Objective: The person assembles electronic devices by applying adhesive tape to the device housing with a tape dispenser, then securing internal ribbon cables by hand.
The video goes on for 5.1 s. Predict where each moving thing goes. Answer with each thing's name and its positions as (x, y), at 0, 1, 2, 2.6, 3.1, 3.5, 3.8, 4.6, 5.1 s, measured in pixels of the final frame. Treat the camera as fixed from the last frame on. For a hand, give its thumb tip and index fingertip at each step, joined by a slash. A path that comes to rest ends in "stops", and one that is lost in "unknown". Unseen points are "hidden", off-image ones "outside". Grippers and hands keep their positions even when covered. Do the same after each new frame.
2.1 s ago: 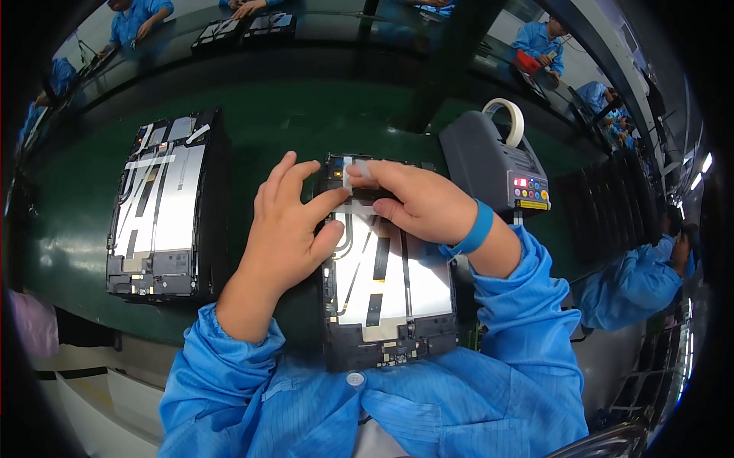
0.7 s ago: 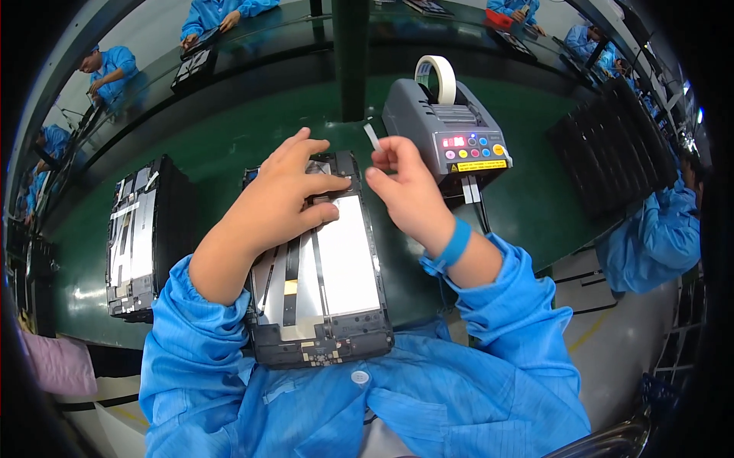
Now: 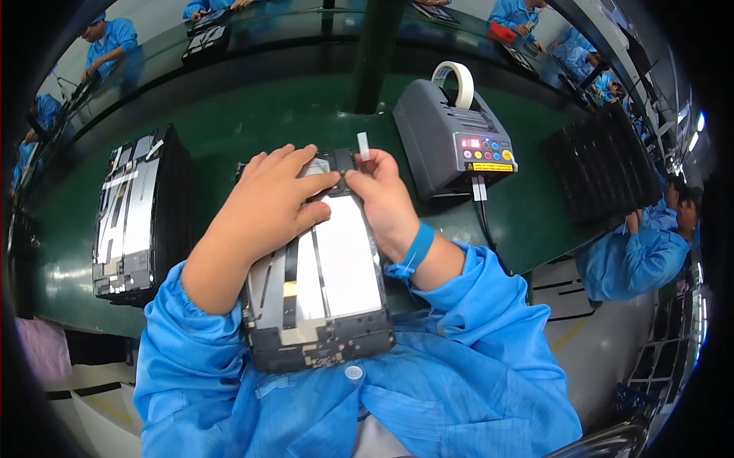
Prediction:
tablet housing in black foam tray: (315, 263) (315, 263) (117, 205) stops
short white tape strip: (364, 145) hidden (143, 127) (148, 134) stops
short white tape strip: hidden hidden hidden (479, 190) (453, 194) (318, 309) (295, 289) (223, 197) (249, 187)
short white tape strip: hidden hidden hidden (486, 191) (461, 194) (330, 300) (307, 267) (225, 179) (249, 165)
left hand: (318, 212)/(329, 179) (315, 194)/(310, 190) (48, 234)/(87, 189) (237, 341)/(217, 272) (259, 286)/(235, 235) (315, 319)/(308, 316) (287, 308)/(286, 291) (249, 249)/(248, 235) (252, 250)/(251, 224)
right hand: (345, 173)/(354, 154) (329, 183)/(363, 179) (145, 229)/(173, 156) (500, 201)/(513, 192) (448, 204)/(438, 214) (331, 321)/(336, 308) (312, 289)/(305, 270) (255, 207)/(239, 190) (268, 207)/(265, 179)

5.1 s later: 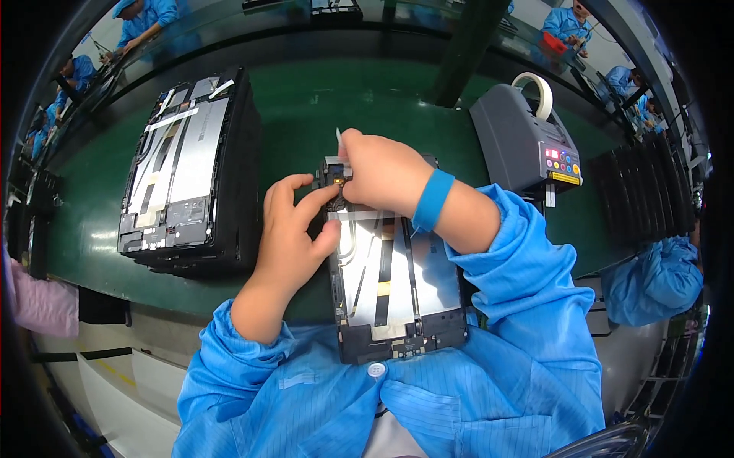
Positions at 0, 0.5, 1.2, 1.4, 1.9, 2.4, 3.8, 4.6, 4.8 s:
short white tape strip: (335, 160) (345, 203) (349, 191) (352, 193) (352, 183) (345, 171) hidden hidden hidden
short white tape strip: (339, 137) (327, 182) (350, 157) (350, 164) (362, 151) (359, 166) (468, 176) (431, 152) (416, 197)
left hand: (330, 226)/(334, 199) (333, 225)/(339, 201) (334, 227)/(339, 203) (332, 227)/(341, 203) (331, 226)/(343, 202) (326, 223)/(338, 198) (423, 217)/(435, 187) (398, 218)/(408, 186) (399, 207)/(406, 186)
right hand: (352, 183)/(350, 155) (347, 193)/(345, 186) (351, 178)/(360, 183) (351, 180)/(360, 183) (357, 180)/(380, 171) (383, 196)/(354, 182) (464, 190)/(464, 189) (433, 174)/(438, 159) (428, 191)/(433, 188)

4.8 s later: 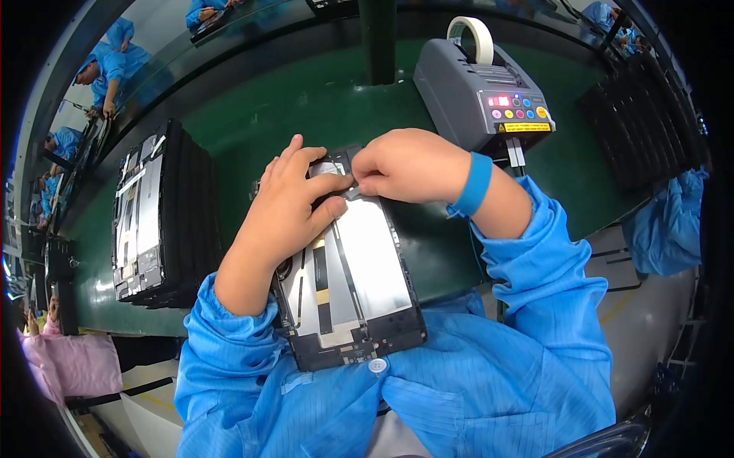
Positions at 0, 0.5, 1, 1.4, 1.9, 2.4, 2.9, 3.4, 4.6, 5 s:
tablet housing in black foam tray: (342, 261) (342, 261) (342, 261) (302, 266) (123, 213) (125, 218) stops
tablet housing in black foam tray: hidden hidden hidden hidden (344, 265) (344, 265) (351, 249) stops
short white tape strip: hidden hidden hidden (227, 184) (104, 150) hidden hidden hidden (112, 163) (112, 163)
short white tape strip: (352, 192) (351, 186) (363, 176) (330, 165) (144, 123) (146, 135) stops
short white tape strip: hidden hidden hidden hidden hidden hidden (507, 147) (358, 297) (281, 194) (287, 181)
short white tape strip: hidden hidden hidden hidden hidden hidden (514, 148) (373, 292) (286, 178) (285, 159)
left hand: (339, 207)/(343, 183) (340, 191)/(342, 185) (322, 246)/(311, 189) (273, 374)/(234, 271) (69, 258)/(97, 208) (98, 373)/(88, 328) (319, 298)/(283, 246) (355, 312)/(350, 280) (295, 237)/(293, 219) (296, 239)/(293, 221)
right hand: (363, 183)/(371, 178) (361, 182)/(378, 177) (390, 184)/(394, 185) (382, 302)/(391, 215) (139, 208)/(175, 160) (355, 231)/(332, 141) (513, 142)/(502, 154) (376, 312)/(387, 310) (308, 202)/(289, 185) (308, 195)/(296, 178)

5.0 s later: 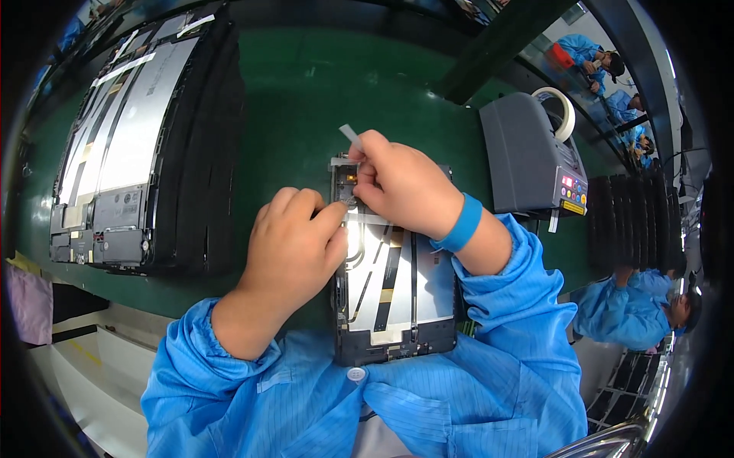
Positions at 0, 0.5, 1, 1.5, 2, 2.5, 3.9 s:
short white tape strip: (343, 161) (362, 166) (355, 196) (363, 190) (363, 177) (362, 169) hidden
short white tape strip: (351, 136) (373, 140) (366, 139) (371, 151) (385, 114) (378, 157) (477, 247)
left hand: (334, 232)/(339, 210) (335, 230)/(348, 199) (337, 230)/(344, 203) unknown
right hand: (361, 186)/(358, 163) (378, 177)/(379, 161) (365, 181)/(371, 167) (366, 175)/(373, 179) (374, 170)/(382, 161) (377, 196)/(370, 181) (477, 260)/(476, 258)

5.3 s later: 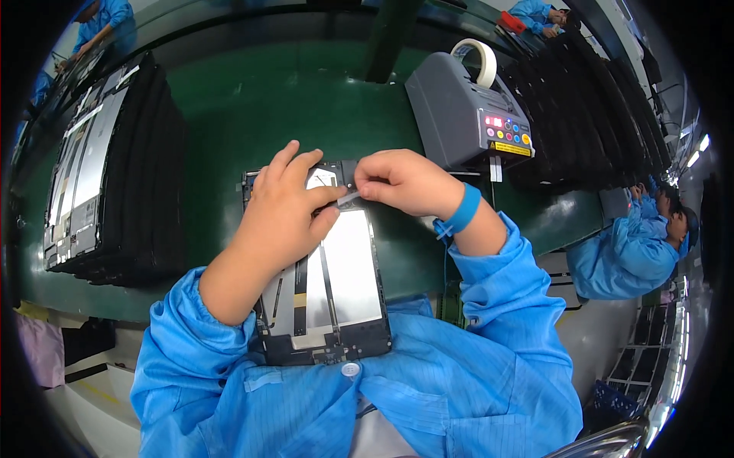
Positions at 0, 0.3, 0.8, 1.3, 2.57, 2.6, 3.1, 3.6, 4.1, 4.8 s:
tablet housing in black foam tray: (319, 266) (319, 266) (319, 266) (311, 279) (80, 119) stops
stack of tablet housings in foam trays: hidden hidden hidden hidden (630, 142) (630, 142) (567, 105) (568, 99) stops
left hand: (327, 212)/(337, 195) (325, 207)/(335, 193) (324, 196)/(331, 158) (310, 393)/(254, 300) (443, 296)/(481, 166) (482, 248)/(507, 151) (521, 21)/(507, 35) (520, 16)/(527, 26) (515, 17)/(518, 32) (514, 15)/(514, 28)
right hand: (361, 196)/(366, 191) (353, 192)/(362, 192) (367, 189)/(391, 180) (366, 347)/(388, 271) (599, 241)/(609, 219) (604, 234)/(611, 223) (601, 167)/(597, 177) (601, 157)/(600, 177) (602, 157)/(607, 171) (604, 158)/(610, 177)

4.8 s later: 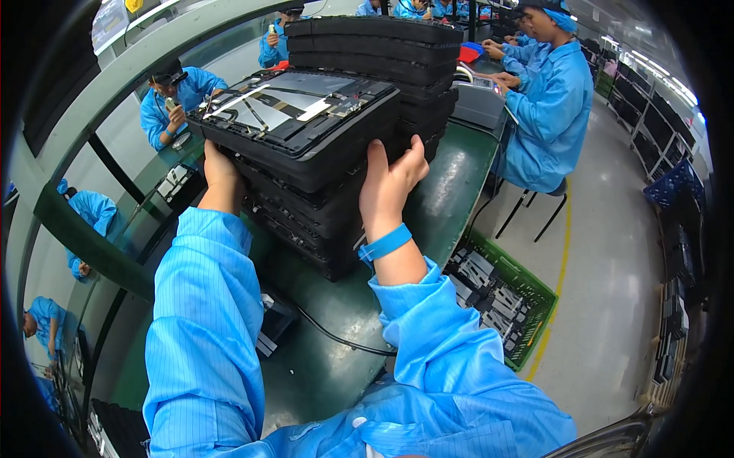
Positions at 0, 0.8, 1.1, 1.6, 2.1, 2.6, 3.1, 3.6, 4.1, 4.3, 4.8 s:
stack of tablet housings in foam trays: (296, 140) (289, 141) (288, 142) (286, 150) (284, 145) (244, 143) (150, 356) (211, 429) (217, 433) (204, 435) (213, 407)
left hand: (204, 133)/(226, 130) (204, 143)/(224, 134) (199, 140)/(219, 134) (198, 147)/(220, 140) (198, 145)/(220, 134) (153, 147)/(175, 131) (105, 361)/(114, 345) (170, 432)/(178, 416) (164, 443)/(167, 423) (170, 452)/(159, 423) (166, 418)/(163, 395)
right hand: (375, 143)/(414, 136) (370, 144)/(416, 133) (370, 145)/(416, 137) (362, 149)/(387, 139) (358, 135)/(384, 133) (320, 132)/(357, 120) (209, 398)/(236, 335) (270, 437)/(280, 397) (268, 410)/(253, 377) (212, 372)/(206, 355) (220, 382)/(199, 342)

